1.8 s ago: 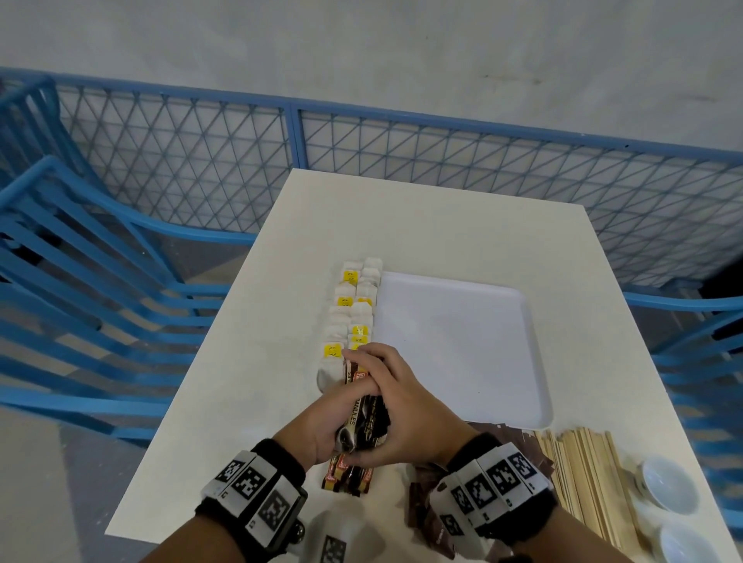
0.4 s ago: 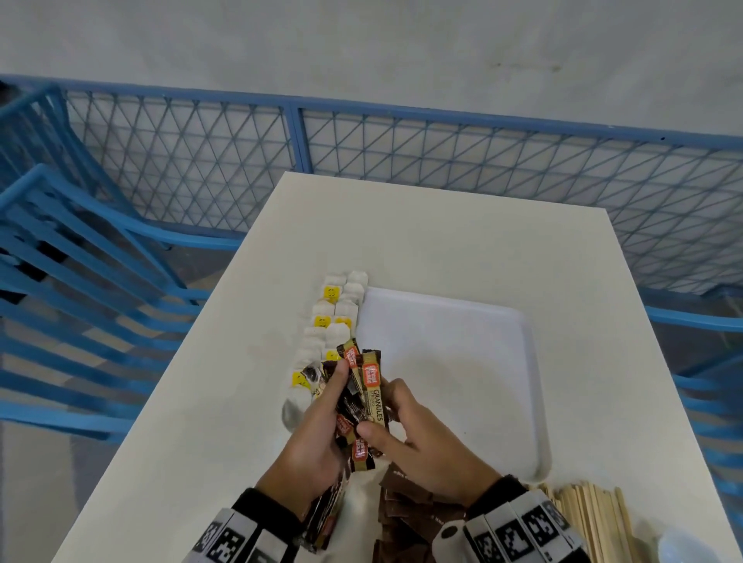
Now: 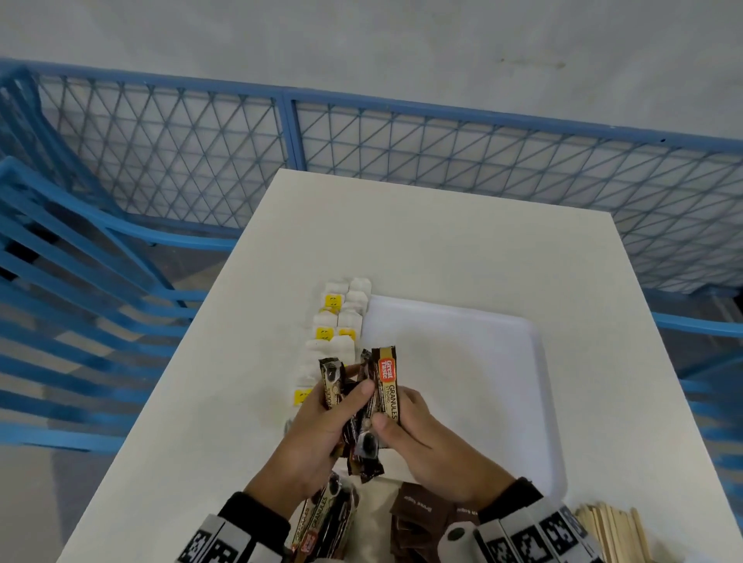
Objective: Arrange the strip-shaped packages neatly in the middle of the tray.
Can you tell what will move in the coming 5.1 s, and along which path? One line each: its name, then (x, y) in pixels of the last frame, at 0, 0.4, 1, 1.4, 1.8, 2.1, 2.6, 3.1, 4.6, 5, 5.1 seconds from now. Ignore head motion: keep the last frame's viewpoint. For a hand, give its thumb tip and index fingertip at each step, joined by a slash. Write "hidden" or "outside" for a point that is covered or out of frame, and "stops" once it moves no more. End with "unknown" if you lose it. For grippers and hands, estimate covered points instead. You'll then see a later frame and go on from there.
bunch of dark coffee stick packets: (358, 409) (346, 385) (290, 374) (295, 377) (302, 379) (310, 376) (317, 363) (306, 360) (310, 372) (319, 386) (313, 388)
black and gold coffee stick: (388, 383) (376, 371) (401, 312) (385, 307) (394, 303) stops
black and gold coffee stick: hidden hidden hidden hidden hidden hidden (333, 347) (333, 332) (384, 311) (380, 302) (380, 302)
black and gold coffee stick: hidden hidden hidden hidden hidden hidden hidden hidden (316, 331) (339, 340) (348, 333)
left hand: (368, 383)/(374, 369) (360, 373)/(351, 353) (302, 355)/(303, 344) (304, 359)/(303, 346) (310, 361)/(311, 348) (320, 356)/(323, 345) (327, 341)/(330, 333) (325, 344)/(325, 333) (325, 351)/(329, 345) (340, 360)/(342, 355) (334, 363)/(340, 356)
right hand: (373, 412)/(360, 408) (364, 394)/(362, 403) (410, 316)/(409, 310) (402, 323)/(393, 312) (396, 333)/(389, 304) (397, 334)/(390, 304) (369, 326)/(370, 337) (356, 350)/(350, 345) (399, 303)/(409, 302) (338, 323)/(333, 318) (351, 319)/(344, 314)

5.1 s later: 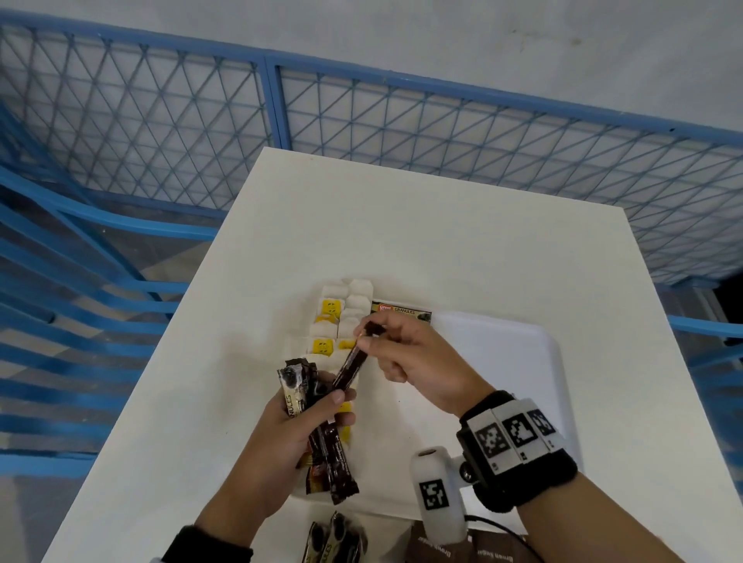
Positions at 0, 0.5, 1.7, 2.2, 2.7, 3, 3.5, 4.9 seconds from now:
bunch of dark coffee stick packets: (316, 426) (302, 419) (296, 403) (293, 407) (294, 413) (296, 412) (301, 410) (290, 423)
black and gold coffee stick: (356, 358) (361, 374) (358, 371) (399, 344) stops
left hand: (342, 397)/(345, 381) (325, 383)/(320, 371) (319, 369)/(306, 362) (313, 370)/(302, 361) (313, 375)/(304, 367) (317, 375)/(307, 366) (317, 367)/(310, 363) (321, 390)/(313, 381)
right hand: (360, 341)/(353, 336) (385, 375)/(383, 359) (388, 369)/(383, 370) (425, 347)/(425, 348) (425, 338)/(425, 346) (428, 338)/(431, 348) (398, 350)/(399, 361) (400, 392)/(397, 385)

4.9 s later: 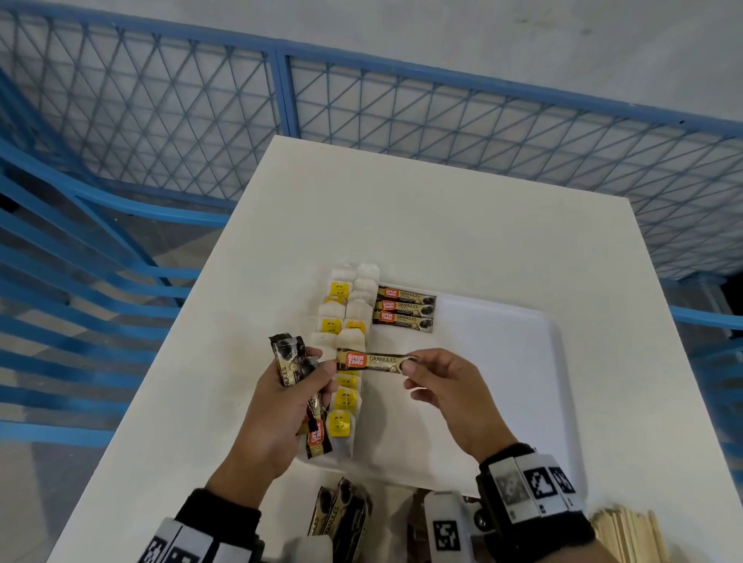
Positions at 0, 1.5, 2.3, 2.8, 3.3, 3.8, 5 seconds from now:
bunch of dark coffee stick packets: (302, 391) (299, 391) (314, 402) (336, 420) (301, 400) (293, 421) (319, 420)
black and gold coffee stick: (376, 362) (402, 334) stops
black and gold coffee stick: hidden hidden (353, 375) (376, 432) (377, 401) (401, 350) (402, 352)
left hand: (331, 362)/(323, 354) (317, 344)/(330, 363) (352, 387)/(350, 390) (373, 446)/(363, 430) (342, 398)/(337, 405) (315, 420)/(327, 401) (358, 427)/(357, 415)
right hand: (405, 366)/(403, 360) (398, 347)/(400, 354) (350, 413)/(362, 424) (381, 420)/(375, 416) (408, 402)/(398, 395) (427, 352)/(443, 348) (367, 370)/(356, 385)

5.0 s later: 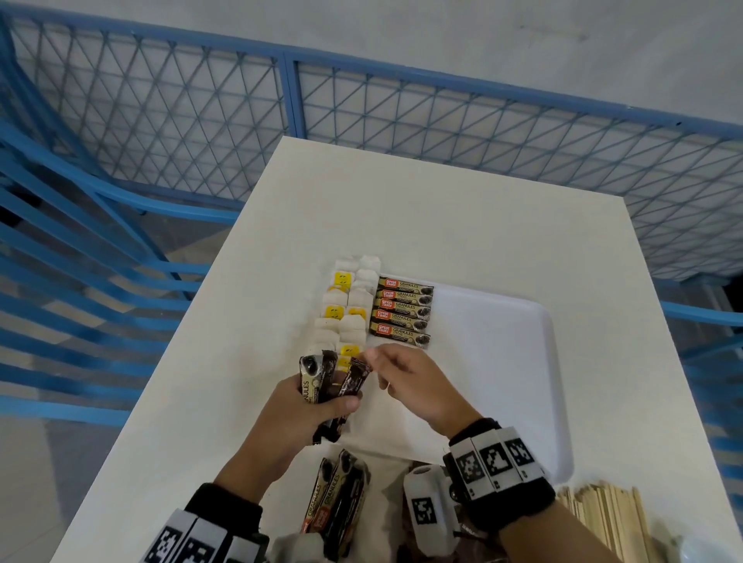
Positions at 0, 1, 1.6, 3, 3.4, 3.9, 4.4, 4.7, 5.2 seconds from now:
bunch of dark coffee stick packets: (322, 391) (302, 389) (318, 387) (295, 401) (300, 405) (320, 405) hidden hidden hidden
black and gold coffee stick: (352, 383) (372, 395) (381, 401) (397, 347) stops
black and gold coffee stick: hidden hidden hidden hidden hidden (335, 381) (354, 399) (366, 395) (389, 382)
black and gold coffee stick: hidden hidden hidden hidden hidden hidden (304, 409) (301, 400) (313, 394)
left hand: (357, 398)/(356, 388) (339, 401)/(340, 386) (357, 396)/(351, 390) (319, 379)/(323, 386) (315, 378)/(329, 374) (330, 377)/(354, 380) (314, 378)/(336, 385) (340, 396)/(335, 383) (335, 391)/(343, 386)
right hand: (366, 347)/(356, 361) (401, 401)/(399, 396) (378, 404)/(376, 401) (408, 345)/(419, 339) (407, 344)/(420, 333) (340, 373)/(339, 359) (382, 386)/(383, 385) (392, 398)/(391, 382) (416, 387)/(410, 384)

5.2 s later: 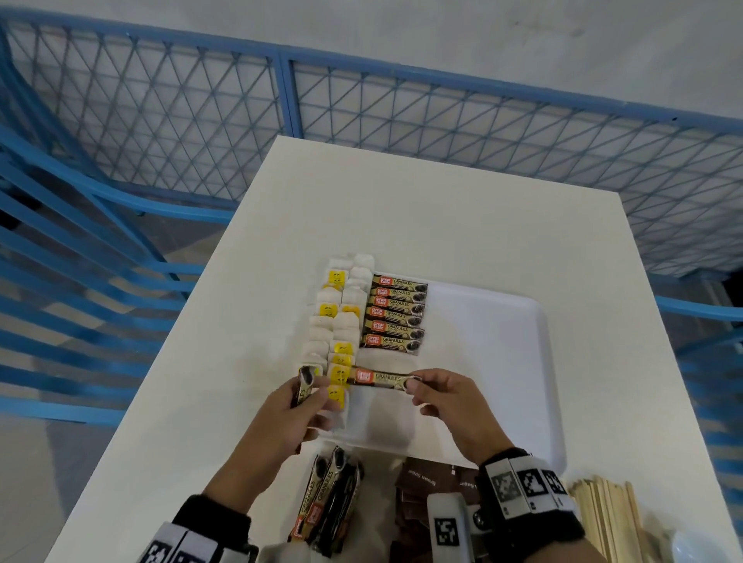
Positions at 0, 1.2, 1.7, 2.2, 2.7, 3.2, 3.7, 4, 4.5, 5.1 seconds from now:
second bunch of dark coffee stick packets: (327, 500) (327, 500) (327, 500) (327, 500) (327, 504) (333, 500) (318, 510) (294, 485) (262, 468) (311, 429)
black and gold coffee stick: (382, 378) (388, 356) stops
black and gold coffee stick: (305, 391) (335, 406) (348, 403) (381, 391) (385, 372) stops
left hand: (326, 388)/(335, 383) (337, 407)/(341, 393) (337, 405)/(341, 393) (324, 412)/(332, 404) (340, 475)/(309, 452) (338, 504)/(318, 477) (313, 497)/(304, 491) (293, 489)/(287, 495) (289, 478)/(274, 475) (343, 449)/(334, 441)
right hand: (409, 384)/(403, 380) (402, 348)/(411, 350) (373, 403)/(371, 397) (405, 387)/(407, 383) (407, 369)/(420, 371) (407, 370)/(418, 370) (351, 490)/(342, 479) (352, 508)/(347, 502) (328, 519)/(318, 501) (352, 447)/(355, 436)

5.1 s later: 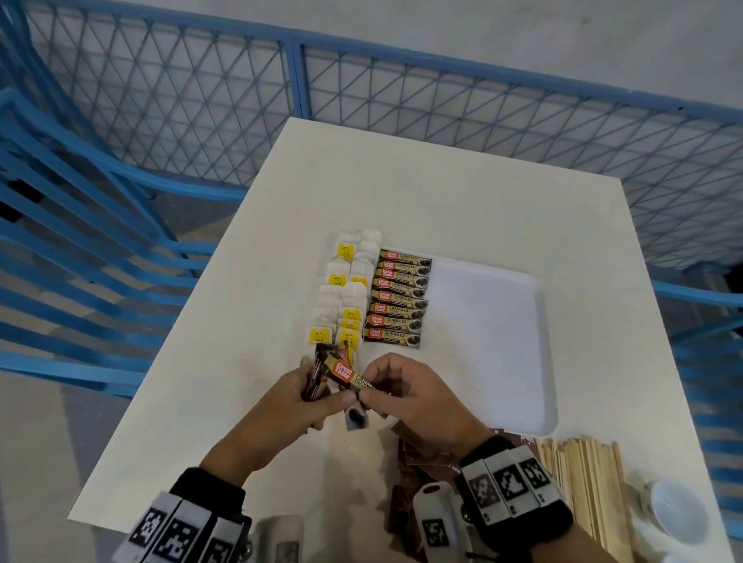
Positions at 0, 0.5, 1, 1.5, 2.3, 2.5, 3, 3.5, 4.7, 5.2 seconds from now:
second bunch of dark coffee stick packets: (325, 371) (312, 361) (308, 350) (316, 350) (308, 360) (309, 365) (317, 362) (309, 360) (306, 368) (323, 373)
black and gold coffee stick: (352, 377) (362, 371) (367, 356) (370, 358) (387, 349) stops
black and gold coffee stick: hidden hidden hidden hidden hidden hidden hidden (342, 359) (387, 362) (385, 361)
left hand: (352, 394)/(344, 387) (335, 372)/(333, 372) (335, 360)/(335, 348) (341, 357)/(342, 348) (331, 360)/(328, 365) (332, 365)/(328, 372) (342, 360)/(338, 367) (334, 343)/(341, 358) (310, 348)/(324, 356) (321, 356)/(342, 353)
right hand: (361, 392)/(364, 383) (372, 386)/(370, 374) (397, 364)/(388, 358) (397, 362)/(395, 362) (411, 351)/(416, 354) (412, 350)/(420, 350) (392, 338)/(398, 340) (352, 379)/(351, 373) (409, 363)/(414, 362) (408, 353)/(420, 349)

